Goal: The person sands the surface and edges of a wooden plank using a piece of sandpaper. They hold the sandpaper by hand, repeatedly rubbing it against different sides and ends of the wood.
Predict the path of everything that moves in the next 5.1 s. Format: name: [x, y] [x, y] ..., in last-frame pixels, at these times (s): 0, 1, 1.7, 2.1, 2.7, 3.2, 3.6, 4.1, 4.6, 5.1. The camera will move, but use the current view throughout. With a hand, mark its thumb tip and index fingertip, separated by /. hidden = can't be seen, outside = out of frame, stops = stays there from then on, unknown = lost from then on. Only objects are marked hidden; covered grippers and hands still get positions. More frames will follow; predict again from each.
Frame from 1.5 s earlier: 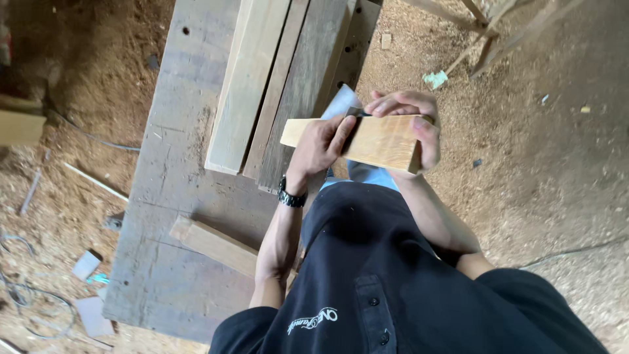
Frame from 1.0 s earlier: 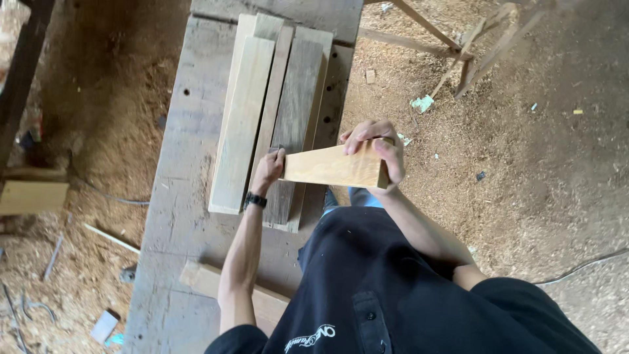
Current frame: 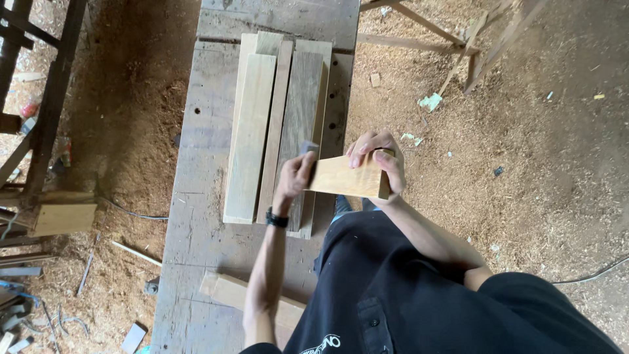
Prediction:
light wooden plank: [342, 176] [325, 176] [346, 159] [314, 161] [315, 151] [306, 142] [296, 128] [275, 134] [267, 149] [266, 154]
gray sandpaper sheet: [310, 155] [366, 156] [323, 136] [330, 114] [302, 126] [293, 118] [314, 59] [294, 97] [291, 101] [286, 102]
left hand: [309, 156]/[312, 174] [374, 175]/[370, 183] [331, 145]/[333, 152] [340, 134]/[337, 143] [284, 143]/[296, 128] [318, 162]/[287, 114] [317, 145]/[287, 94] [300, 146]/[274, 91] [295, 152]/[280, 100] [295, 147]/[280, 99]
right hand: [381, 154]/[368, 153] [393, 146]/[368, 120] [411, 123]/[366, 116] [377, 119]/[345, 99] [346, 110]/[304, 87] [319, 91]/[309, 88] [340, 66]/[338, 57] [298, 141]/[302, 128] [310, 125]/[290, 122] [315, 135]/[297, 127]

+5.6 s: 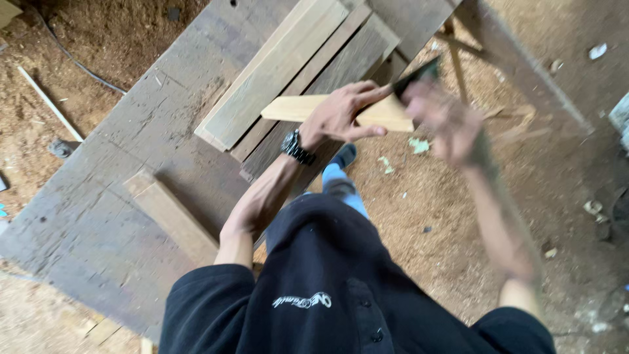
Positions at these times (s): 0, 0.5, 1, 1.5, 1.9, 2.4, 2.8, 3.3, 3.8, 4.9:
light wooden plank: [336, 111] [352, 103] [338, 107] [344, 111] [352, 104] [357, 96] [357, 101] [358, 105] stops
gray sandpaper sheet: [416, 80] [440, 61] [412, 95] [399, 120] [431, 95] [445, 70] [416, 109] [437, 85] [439, 91] [436, 123]
left hand: [382, 132]/[387, 83] [381, 134]/[396, 82] [383, 132]/[392, 77] [377, 133]/[391, 76] [374, 136]/[384, 79] [384, 124]/[386, 63] [387, 129]/[390, 65] [386, 132]/[389, 72] [385, 134]/[386, 76] [386, 130]/[392, 73]
right hand: [430, 111]/[411, 107] [449, 90]/[437, 72] [437, 107]/[424, 93] [402, 153]/[392, 139] [423, 127]/[412, 139] [438, 101]/[426, 91] [435, 109]/[428, 100] [422, 127]/[420, 104] [429, 116]/[419, 120] [420, 160]/[431, 135]

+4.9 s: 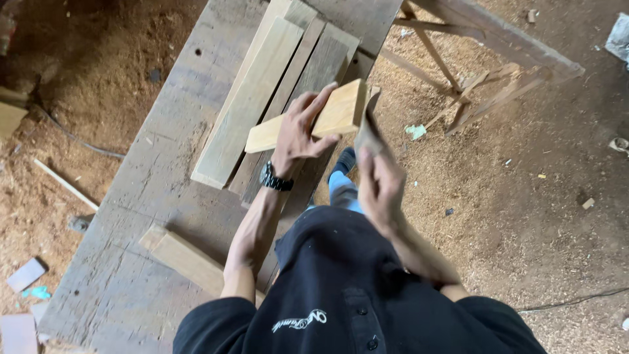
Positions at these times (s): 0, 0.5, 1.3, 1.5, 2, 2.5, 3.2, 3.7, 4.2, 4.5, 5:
light wooden plank: [309, 122] [309, 120] [305, 118] [308, 119] [315, 116] [313, 116] [310, 112] [301, 109] [295, 109] [298, 110] [305, 112]
gray sandpaper sheet: [371, 122] [378, 95] [371, 134] [384, 139] [385, 149] [378, 153] [371, 166] [343, 192] [346, 150] [368, 113] [367, 107]
left hand: [342, 136]/[331, 81] [346, 135]/[332, 79] [344, 130]/[329, 75] [348, 132]/[334, 77] [350, 130]/[334, 74] [349, 130]/[336, 74] [338, 124]/[325, 74] [322, 115]/[311, 68] [317, 115]/[307, 68] [320, 118]/[312, 71] [330, 122]/[321, 73]
right hand: [370, 159]/[369, 135] [374, 129]/[376, 103] [377, 158]/[371, 143] [409, 141]/[405, 136] [368, 120]/[374, 121] [369, 123]/[376, 128] [365, 135]/[368, 140] [334, 147]/[334, 152] [372, 124]/[359, 107] [390, 111]/[389, 102] [367, 131]/[365, 112]

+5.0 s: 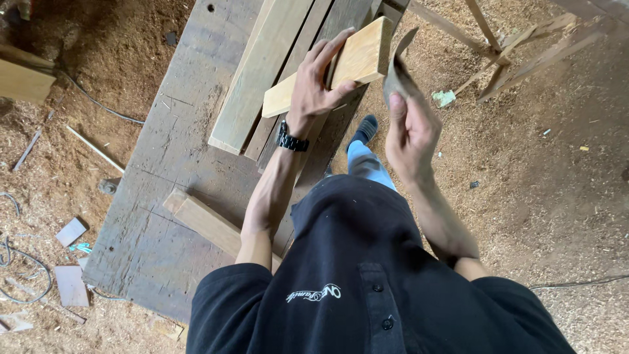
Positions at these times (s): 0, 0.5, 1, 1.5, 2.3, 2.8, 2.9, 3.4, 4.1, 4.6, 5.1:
light wooden plank: [328, 77] [331, 84] [329, 84] [331, 87] [330, 85] [332, 84] [327, 83] [324, 87] [326, 91] [324, 91] [332, 91]
gray sandpaper sheet: [399, 69] [409, 30] [387, 79] [410, 51] [400, 79] [415, 34] [406, 40] [397, 83] [416, 26] [406, 73] [423, 36]
left hand: [356, 87]/[347, 31] [364, 97]/[355, 43] [361, 98]/[354, 44] [361, 97]/[351, 50] [362, 89]/[347, 39] [367, 90]/[349, 41] [365, 90]/[349, 38] [361, 89]/[338, 39] [368, 93]/[347, 47] [368, 92]/[348, 43] [375, 98]/[354, 48]
right hand: [398, 97]/[395, 76] [406, 79]/[396, 73] [395, 112]/[380, 103] [405, 86]/[396, 93] [404, 98]/[399, 71] [411, 68]/[405, 41] [406, 90]/[400, 60] [401, 105]/[393, 83] [418, 58]/[403, 62] [413, 97]/[409, 76] [422, 68]/[410, 62]

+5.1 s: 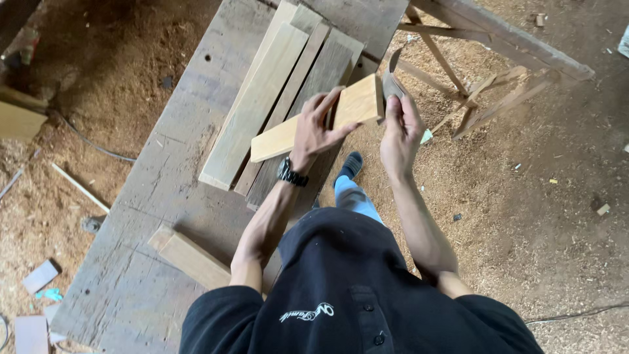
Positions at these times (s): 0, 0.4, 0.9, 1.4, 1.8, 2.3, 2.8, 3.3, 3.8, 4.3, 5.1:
light wooden plank: [318, 124] [318, 127] [318, 130] [320, 128] [320, 126] [315, 136] [314, 138] [327, 135] [326, 139] [321, 145] [321, 138]
gray sandpaper sheet: [392, 79] [394, 86] [390, 120] [395, 94] [396, 80] [398, 95] [399, 110] [404, 93] [401, 102] [394, 104] [387, 109]
left hand: [355, 130]/[336, 89] [359, 134]/[343, 92] [358, 136]/[342, 95] [358, 135]/[343, 95] [357, 134]/[344, 94] [360, 144]/[348, 103] [360, 146]/[347, 107] [362, 144]/[351, 107] [363, 149]/[351, 109] [361, 165]/[353, 122] [356, 151]/[345, 109]
right hand: [393, 104]/[383, 100] [400, 108]/[391, 104] [394, 136]/[390, 119] [399, 111]/[394, 94] [400, 102]/[393, 90] [402, 122]/[397, 107] [399, 138]/[396, 123] [405, 119]/[402, 104] [400, 133]/[395, 116] [396, 142]/[391, 121] [391, 141]/[380, 123]

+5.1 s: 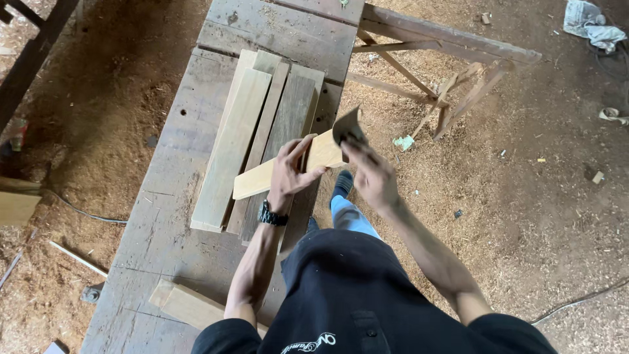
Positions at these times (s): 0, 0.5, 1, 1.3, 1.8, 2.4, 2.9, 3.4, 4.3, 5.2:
light wooden plank: [293, 167] [287, 164] [289, 156] [287, 157] [289, 157] [285, 162] [291, 165] [284, 172] stops
gray sandpaper sheet: [348, 129] [348, 147] [345, 141] [343, 140] [346, 122] [340, 130] [342, 130] [338, 137] [340, 138] [341, 143]
left hand: [327, 173]/[311, 136] [326, 167]/[310, 131] [322, 162]/[304, 126] [323, 163]/[304, 126] [324, 160]/[303, 125] [316, 165]/[297, 129] [322, 165]/[302, 132] [318, 171]/[305, 139] [312, 176]/[308, 142] [316, 181]/[310, 144]
right hand: [359, 156]/[344, 143] [362, 174]/[350, 157] [358, 161]/[349, 149] [354, 158]/[348, 146] [353, 149]/[346, 137] [346, 158]/[342, 146] [352, 160]/[344, 143] [352, 160]/[334, 152] [347, 158]/[335, 153] [336, 173]/[331, 167]

